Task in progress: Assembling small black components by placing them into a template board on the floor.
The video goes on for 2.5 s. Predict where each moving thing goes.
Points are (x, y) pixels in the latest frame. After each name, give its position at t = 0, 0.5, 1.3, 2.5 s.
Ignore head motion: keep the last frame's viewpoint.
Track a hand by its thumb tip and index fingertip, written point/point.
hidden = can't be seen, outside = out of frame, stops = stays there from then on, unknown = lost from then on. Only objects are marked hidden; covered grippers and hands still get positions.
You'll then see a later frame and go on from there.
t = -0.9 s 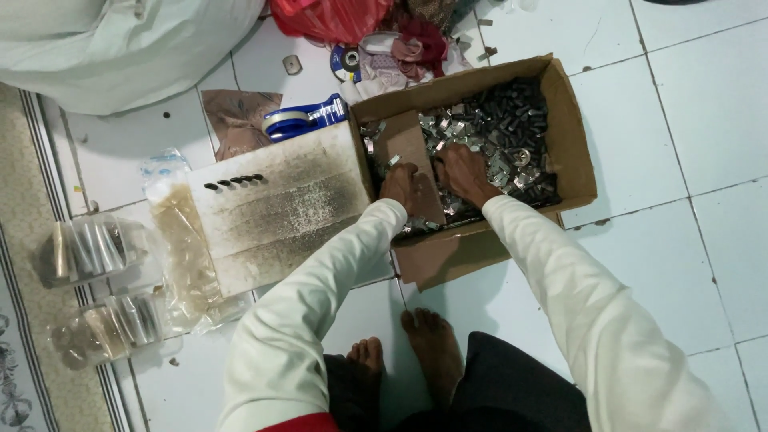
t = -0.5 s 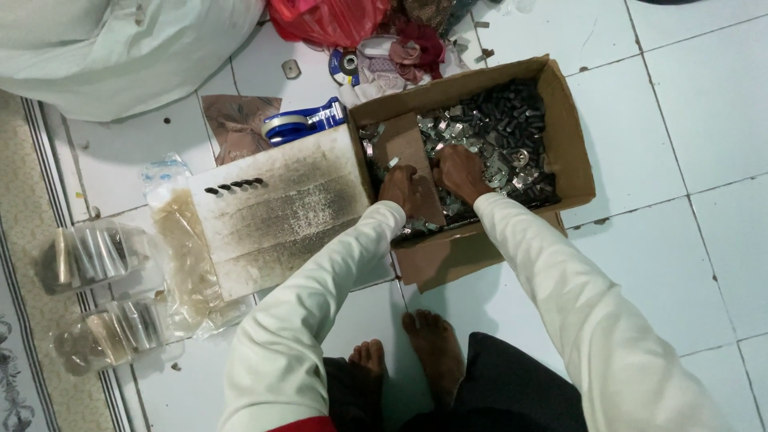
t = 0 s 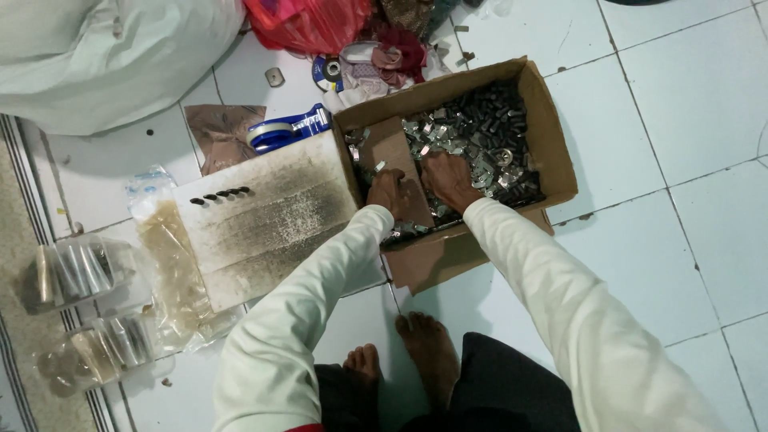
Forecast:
small black component: hidden hidden (453, 148) (445, 163)
left hand: (403, 197)/(399, 175) (405, 196)/(400, 174) (401, 171)/(410, 172) (442, 175)/(446, 156)
right hand: (426, 170)/(435, 178) (427, 172)/(429, 167) (456, 155)/(453, 147) (452, 173)/(449, 161)

